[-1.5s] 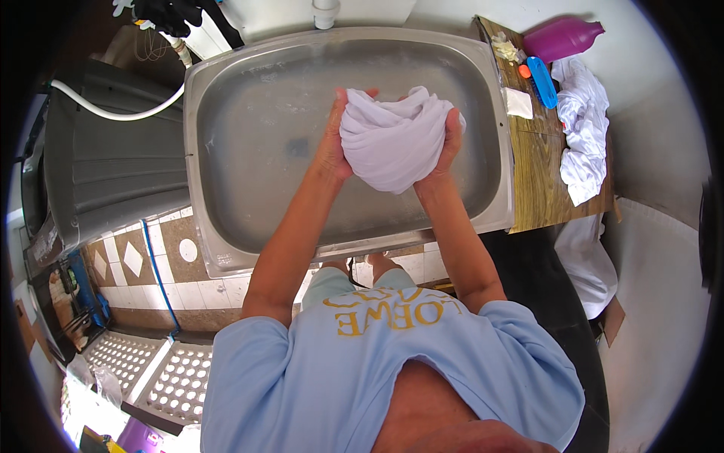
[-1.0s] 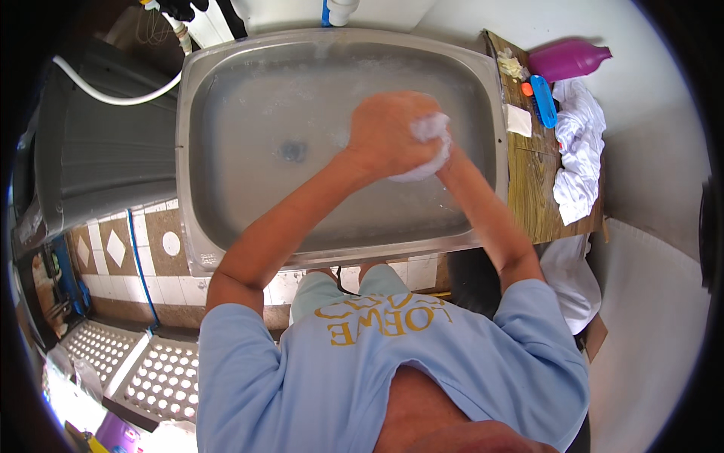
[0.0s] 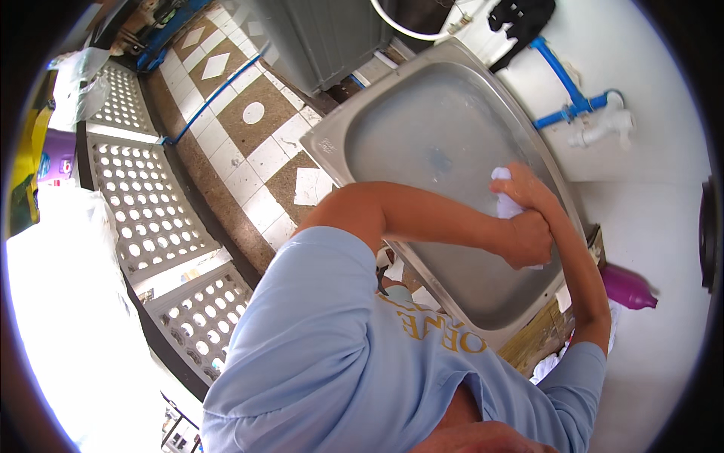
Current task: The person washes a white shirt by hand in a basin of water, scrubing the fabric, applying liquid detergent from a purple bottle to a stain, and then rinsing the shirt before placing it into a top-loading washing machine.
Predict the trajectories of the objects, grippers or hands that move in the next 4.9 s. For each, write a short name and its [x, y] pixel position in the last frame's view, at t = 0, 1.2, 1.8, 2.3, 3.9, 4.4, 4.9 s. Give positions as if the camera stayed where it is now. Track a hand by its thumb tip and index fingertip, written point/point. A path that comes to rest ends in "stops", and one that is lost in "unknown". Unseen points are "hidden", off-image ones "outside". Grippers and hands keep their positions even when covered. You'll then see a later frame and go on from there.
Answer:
white shirt with logo: [508, 202] [147, 69] [131, 36] [147, 9] hidden outside outside
left hand: [523, 254]/[528, 255] [107, 89]/[111, 93] [138, 58]/[133, 59] [157, 20]/[158, 22] unknown
right hand: [491, 189]/[502, 181] [151, 47]/[159, 47] [124, 19]/[128, 20] outside unknown

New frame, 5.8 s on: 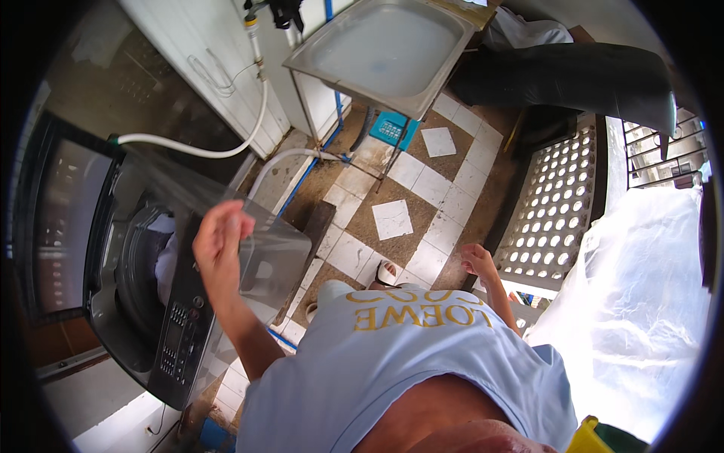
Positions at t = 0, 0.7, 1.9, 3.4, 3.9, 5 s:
white shirt with logo: hidden outside outside [593, 27] [583, 36] [580, 57]
left hand: [235, 216]/[238, 205] [370, 65]/[369, 66] [424, 11]/[423, 14] [579, 24]/[578, 16] outside [516, 15]/[514, 16]
right hand: [464, 251]/[463, 247] [496, 100]/[491, 99] outside outside/[612, 9] [599, 19]/[617, 20] [600, 73]/[598, 71]

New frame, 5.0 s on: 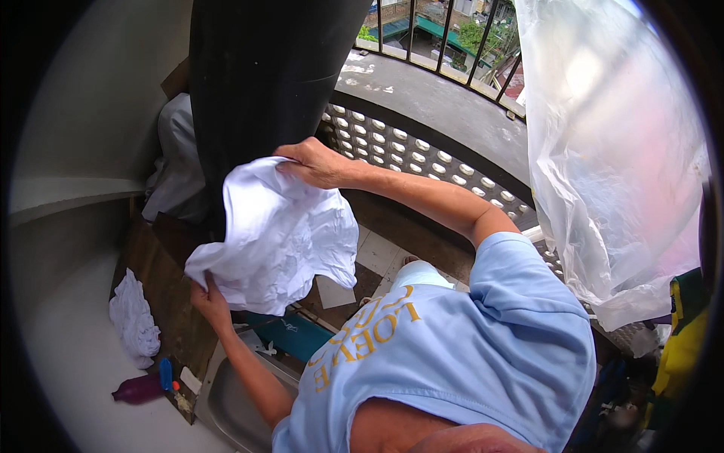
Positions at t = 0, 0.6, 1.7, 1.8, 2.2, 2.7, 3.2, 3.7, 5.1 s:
white shirt with logo: [277, 238] [289, 218] [297, 210] [296, 206] [301, 196] [275, 207] [266, 219] [259, 261] [208, 310]
left hand: [191, 285]/[191, 282] [206, 299]/[206, 301] [184, 289]/[185, 281] [175, 286]/[183, 273] [175, 281]/[177, 280] [175, 261]/[183, 262] [160, 250]/[170, 249] [134, 243]/[132, 238] [71, 289]/[80, 272]
right hand: [281, 143]/[274, 142] [333, 144]/[327, 151] [348, 125]/[345, 139] [353, 123]/[349, 136] [340, 106]/[334, 117] [317, 93]/[312, 100] [320, 87]/[315, 97] [311, 234]/[296, 239] [311, 273]/[301, 268]

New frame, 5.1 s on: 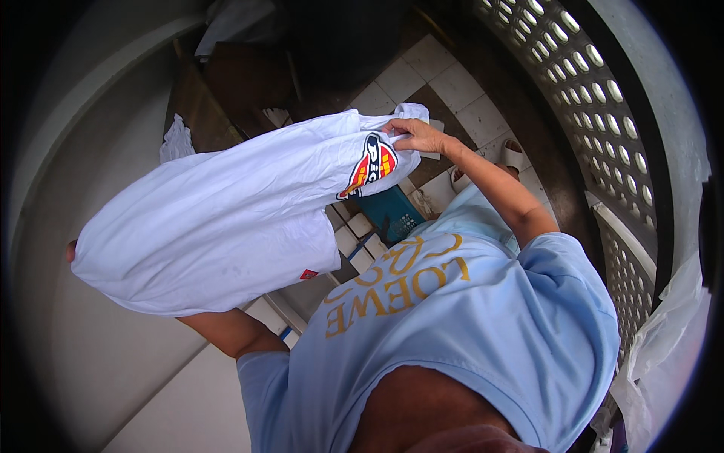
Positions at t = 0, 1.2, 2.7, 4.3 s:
white shirt with logo: [238, 215] [313, 166] [433, 158] [357, 169]
left hand: [88, 253]/[90, 230] [169, 233]/[171, 214] [425, 184]/[411, 139] [115, 226]/[119, 183]
right hand: [392, 146]/[381, 132] outside unknown

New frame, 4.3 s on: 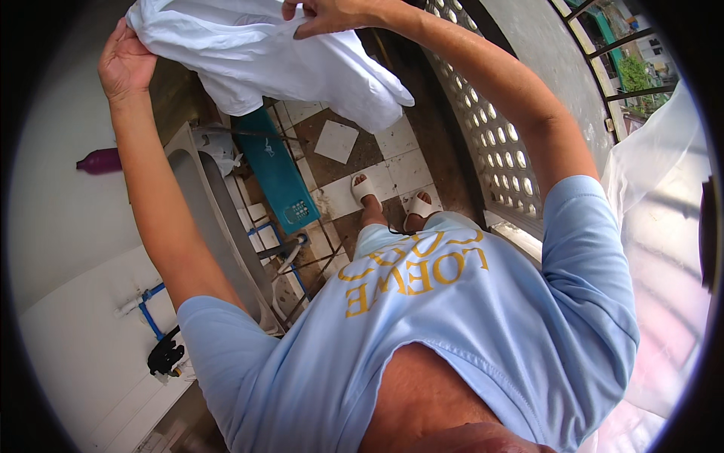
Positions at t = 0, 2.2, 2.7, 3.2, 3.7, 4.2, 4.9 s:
white shirt with logo: [277, 57] [125, 245] [119, 208] [131, 242] [110, 244] [118, 243] [110, 225]
right hand: [313, 24]/[304, 8] [71, 253]/[73, 254] [61, 255]/[66, 264] [56, 261]/[61, 270] [44, 257]/[47, 261] [69, 217]/[68, 214] [113, 212]/[91, 207]

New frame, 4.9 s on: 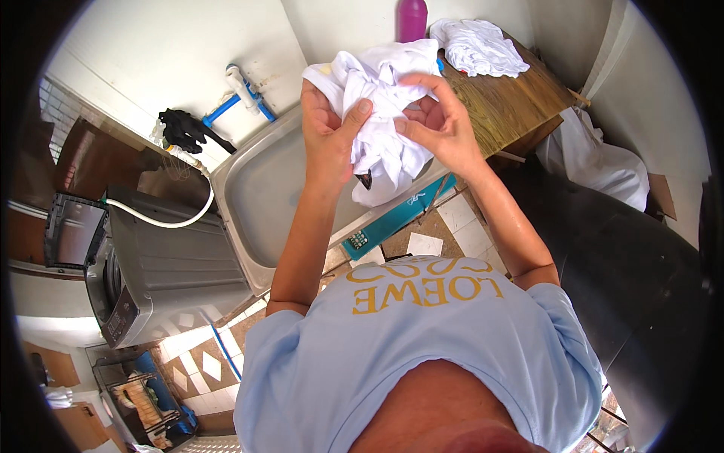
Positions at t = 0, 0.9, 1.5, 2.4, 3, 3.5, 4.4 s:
white shirt with logo: [379, 113] [416, 112] [408, 124] [344, 131] [353, 140] [345, 152] [344, 173]
left hand: [372, 101]/[337, 67] [425, 124]/[365, 79] [390, 123]/[347, 69] [307, 89]/[287, 41] [324, 115]/[326, 75] [357, 131]/[366, 102] [354, 152]/[350, 151]
right hand: [398, 125]/[404, 75] [425, 146]/[428, 136] [460, 141]/[454, 135] [460, 169]/[453, 172] [459, 296]/[465, 290] [380, 108]/[374, 101] [413, 33]/[436, 16]

